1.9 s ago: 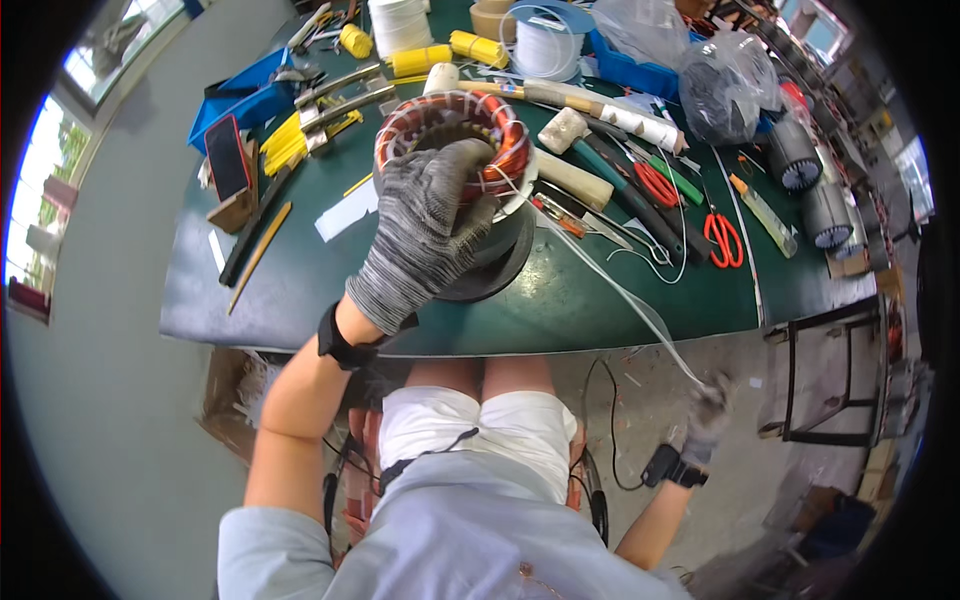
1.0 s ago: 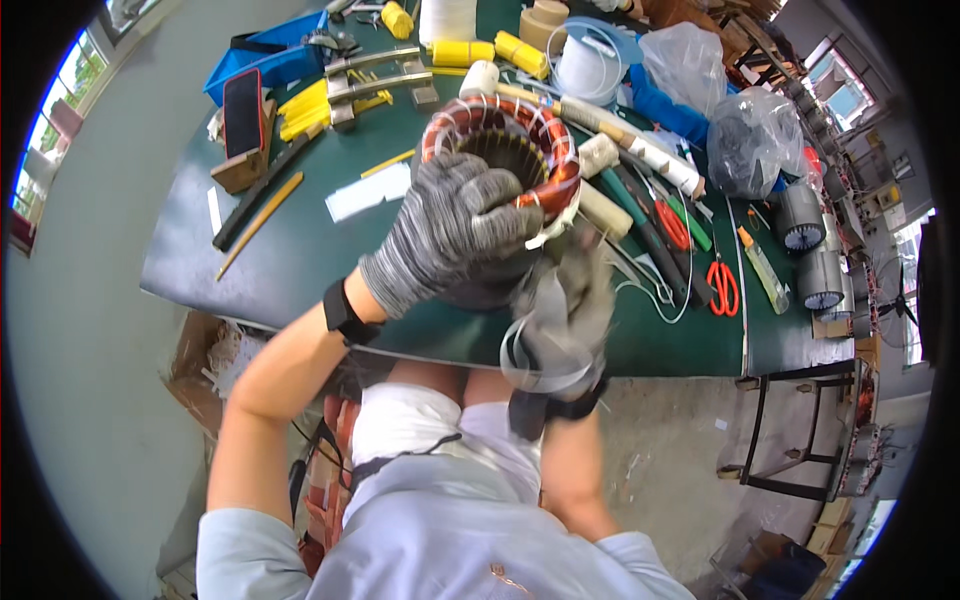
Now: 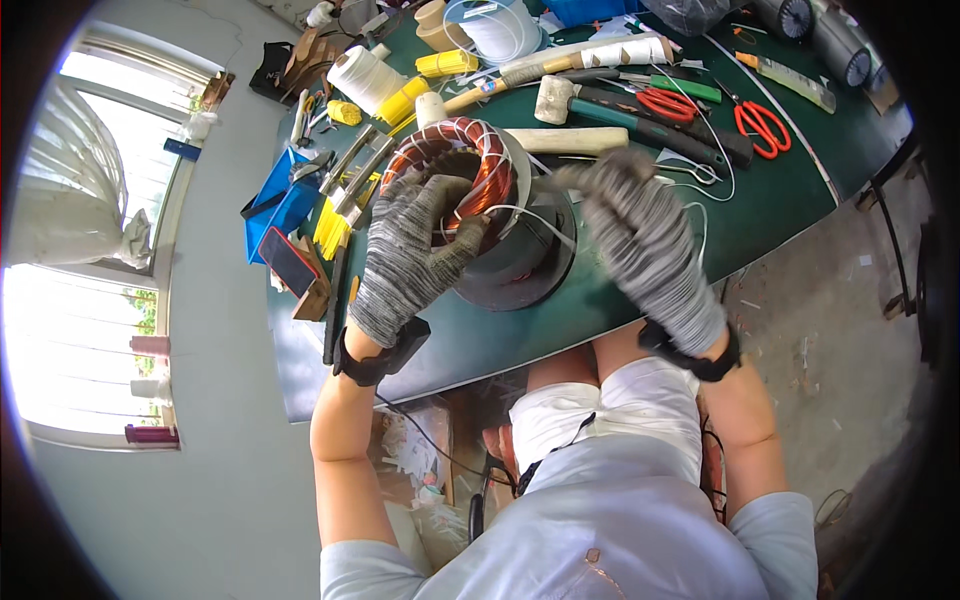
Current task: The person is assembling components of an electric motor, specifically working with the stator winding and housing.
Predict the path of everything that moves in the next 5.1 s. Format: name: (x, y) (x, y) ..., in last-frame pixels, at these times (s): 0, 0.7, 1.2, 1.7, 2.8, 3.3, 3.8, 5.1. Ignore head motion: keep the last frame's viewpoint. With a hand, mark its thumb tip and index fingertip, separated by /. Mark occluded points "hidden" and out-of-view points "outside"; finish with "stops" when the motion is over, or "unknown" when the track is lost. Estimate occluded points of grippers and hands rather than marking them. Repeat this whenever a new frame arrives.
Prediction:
white binding cord: (547, 225) (503, 239) (625, 264) (524, 216) (620, 285) (488, 216) (493, 178) (509, 213)
left hand: (477, 221)/(467, 190) (479, 223)/(374, 146) (477, 225)/(477, 165) (486, 223)/(491, 166) (478, 233)/(467, 193) (479, 225)/(476, 189) (486, 230)/(380, 142) (517, 214)/(502, 181)
right hand: (597, 201)/(575, 183) (482, 240)/(464, 200) (782, 331)/(768, 325) (550, 246)/(538, 234) (558, 161)/(523, 115) (513, 218)/(485, 167) (493, 248)/(460, 214) (519, 230)/(497, 215)

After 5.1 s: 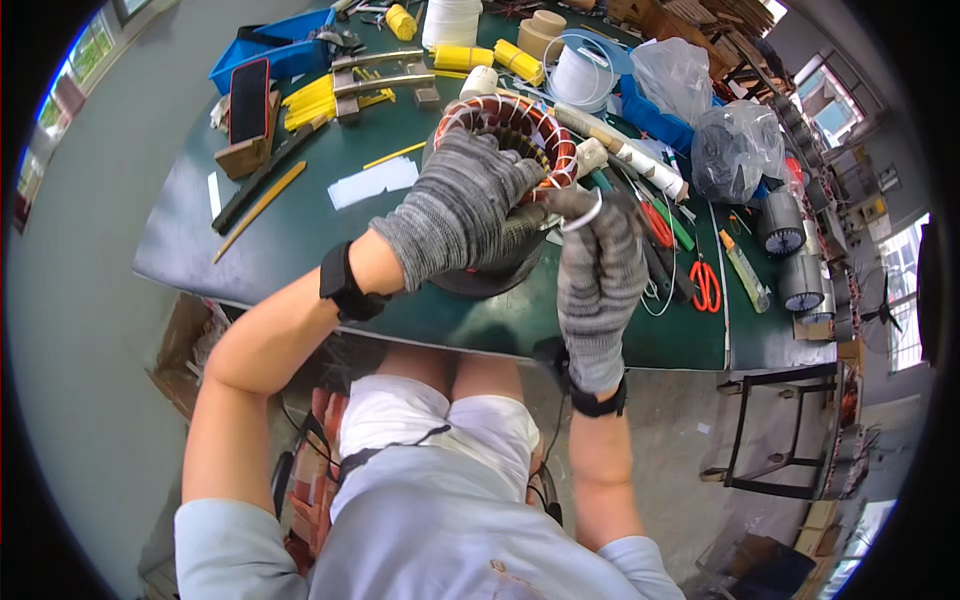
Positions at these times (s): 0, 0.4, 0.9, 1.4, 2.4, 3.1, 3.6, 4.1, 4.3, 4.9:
stator with copper windings: (499, 165) (505, 170) (497, 161) (494, 166) (505, 177) (495, 165) (499, 178) (505, 174) stops
white binding cord: (582, 217) (566, 267) (557, 292) (536, 340) (544, 250) (509, 275) (564, 196) (558, 214) (560, 225) (560, 245)
left hand: (540, 219)/(545, 186) (536, 219)/(528, 177) (532, 209)/(535, 172) (538, 217)/(547, 188) (525, 211)/(543, 189) (508, 190)/(511, 167) (501, 218)/(510, 178) (493, 213)/(504, 179) (504, 216)/(517, 182) (500, 210)/(505, 175)
right hand: (578, 234)/(570, 212) (598, 325)/(588, 306) (581, 361)/(594, 337) (578, 274)/(557, 236) (559, 262)/(554, 247) (584, 232)/(563, 205) (631, 222)/(628, 179) (594, 209)/(591, 175) (574, 188)/(539, 156) (582, 182)/(578, 161)

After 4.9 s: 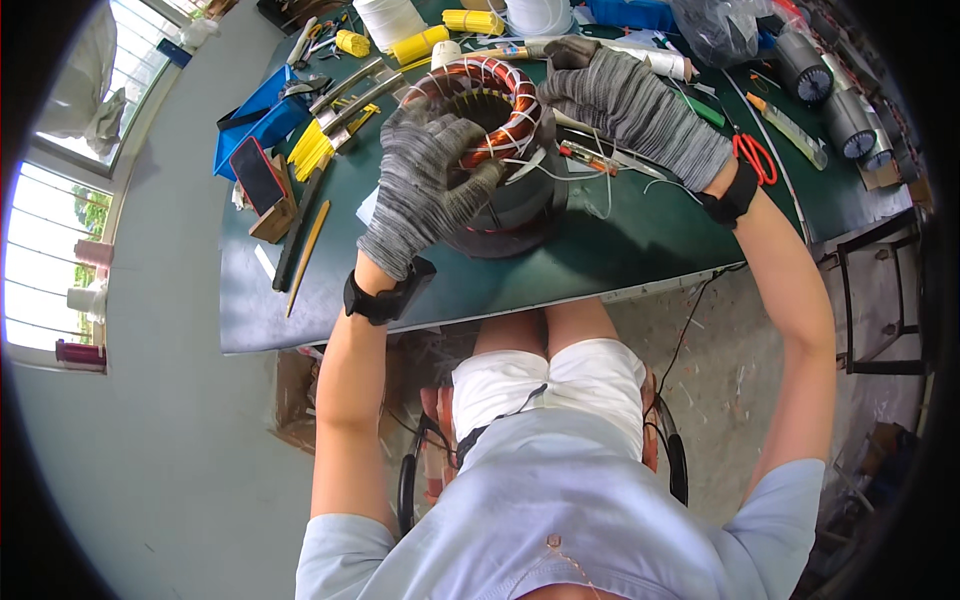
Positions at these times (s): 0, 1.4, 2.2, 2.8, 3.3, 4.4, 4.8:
white binding cord: (562, 175) (549, 134) (576, 222) (576, 222) (576, 222) (576, 222) (507, 195)
left hand: (490, 169)/(479, 135) (504, 164)/(492, 132) (466, 174)/(474, 147) (468, 173)/(463, 138) (487, 173)/(483, 139) (484, 172)/(479, 140) (474, 182)/(473, 144)
right hand: (559, 105)/(546, 88) (585, 137)/(565, 118) (760, 348)/(765, 332) (765, 258)/(768, 258) (768, 247)/(780, 256) (636, 233)/(662, 203) (520, 248)/(496, 206)

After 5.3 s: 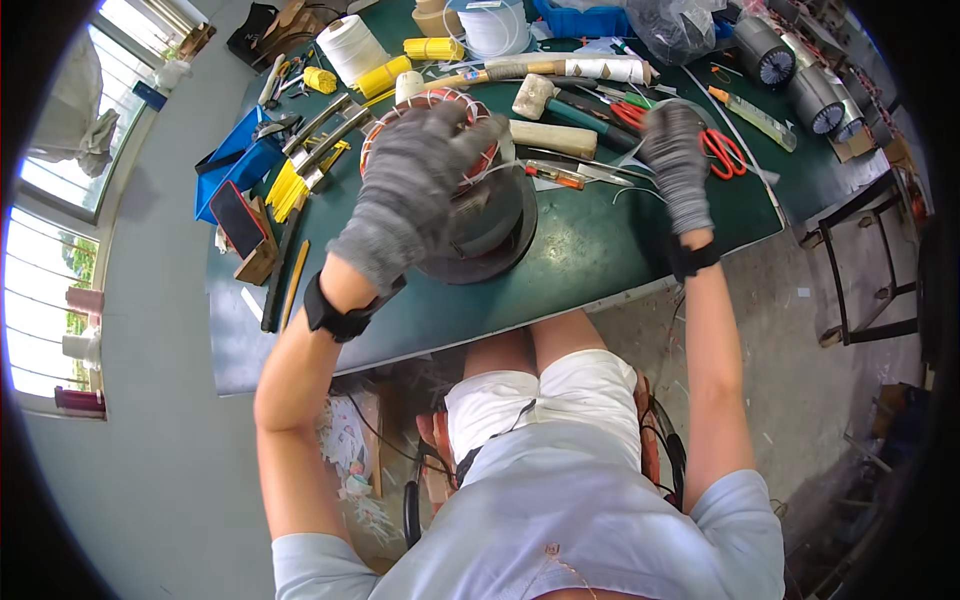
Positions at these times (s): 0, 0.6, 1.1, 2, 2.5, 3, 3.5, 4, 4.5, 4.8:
white binding cord: (507, 165) (521, 115) (533, 146) (527, 143) (526, 141) (528, 141) (513, 115) (507, 108) (434, 124) (377, 226)
red lighter: (555, 177) (601, 152) (561, 205) (522, 177) (520, 179) (522, 179) (506, 174) (510, 177) (504, 214) (502, 204)
left hand: (483, 186)/(481, 139) (511, 129)/(511, 137) (510, 155)/(515, 143) (488, 168)/(508, 147) (492, 168)/(508, 142) (486, 183)/(518, 141) (499, 143)/(511, 115) (490, 112)/(504, 110) (424, 124)/(452, 114) (322, 237)/(349, 223)
right hand: (638, 131)/(646, 114) (610, 173)/(608, 156) (534, 217)/(545, 195) (489, 198)/(499, 160) (490, 204)/(500, 163) (490, 204)/(496, 161) (490, 202)/(504, 169) (502, 200)/(528, 166) (495, 220)/(530, 189) (500, 209)/(517, 182)

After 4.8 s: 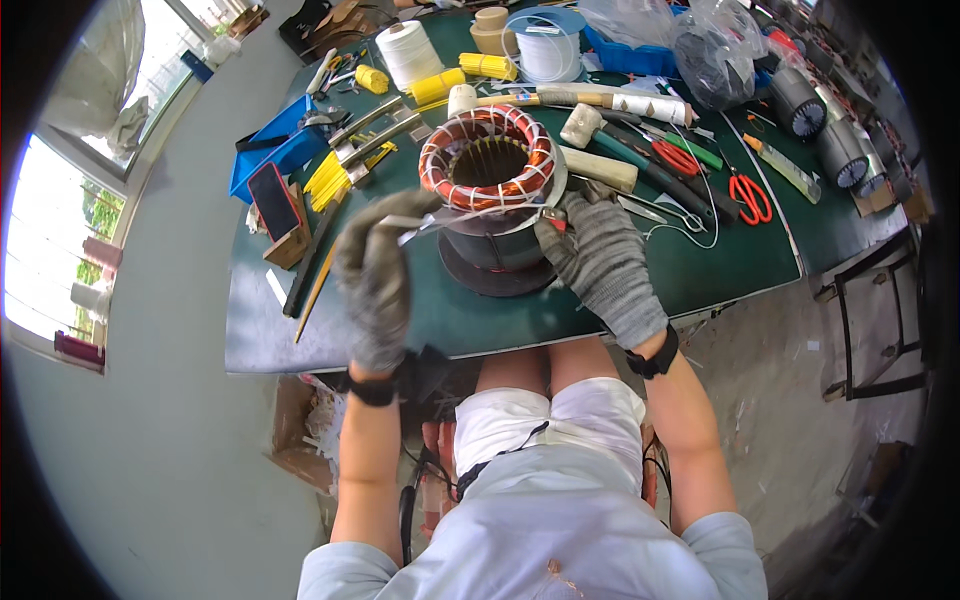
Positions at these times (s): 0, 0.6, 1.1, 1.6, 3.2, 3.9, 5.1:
red lighter: (555, 220) (691, 244) (621, 276) (629, 257) hidden hidden hidden
pale wooden stick: (598, 168) (598, 168) (598, 168) (598, 168) (582, 54) (486, 100) (493, 102)
left hand: (373, 225)/(402, 216) (244, 454)/(241, 447) (402, 244)/(398, 199) (440, 178)/(403, 138) (444, 155)/(434, 143) (428, 145)/(446, 131) (436, 132)/(384, 114)
right hand: (541, 228)/(561, 204) (657, 259)/(652, 239) (621, 285)/(630, 269) (633, 267)/(637, 251) (600, 101)/(605, 83) (558, 116)/(556, 85) (563, 125)/(558, 106)

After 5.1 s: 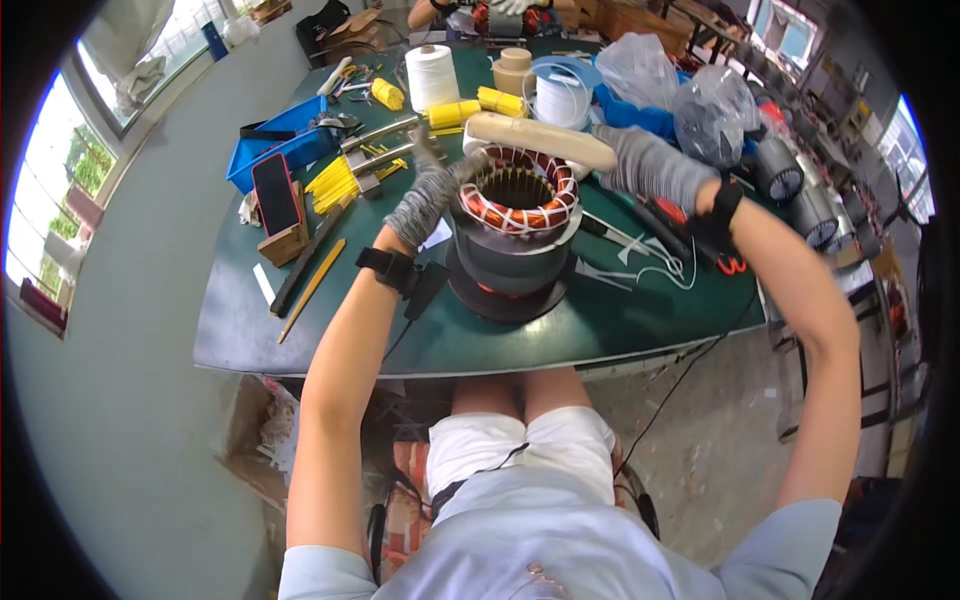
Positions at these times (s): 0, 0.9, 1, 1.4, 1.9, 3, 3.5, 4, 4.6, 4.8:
stator with copper windings: (516, 213) (518, 214) (518, 214) (518, 214) (518, 214) (560, 256) (605, 267) (674, 262) (663, 263) (664, 267)
pale wooden stick: (543, 139) (623, 171) (623, 174) (662, 167) stops
dark round base plate: (509, 282) (509, 282) (509, 282) (509, 282) (509, 282) (509, 282) (497, 260) (511, 260) (512, 258) (551, 269)
stack of white paper strips: (435, 234) (435, 234) (435, 234) (435, 234) (435, 234) (402, 191) (393, 208) stops
left hand: (477, 155)/(423, 129) (432, 338)/(428, 310) (447, 357)/(446, 333) (560, 391)/(572, 357) (591, 391)/(600, 361) (412, 223)/(406, 199) (497, 307)/(490, 280) (534, 332)/(523, 296) (497, 276)/(471, 243) (530, 290)/(503, 257)
right hand: (591, 171)/(587, 153) (640, 201)/(654, 175) (646, 205)/(659, 182) (607, 308)/(607, 287) (620, 235)/(620, 235) (522, 315)/(547, 292) (597, 327)/(611, 320) (739, 284)/(719, 267) (720, 304)/(715, 281) (721, 300)/(710, 286)

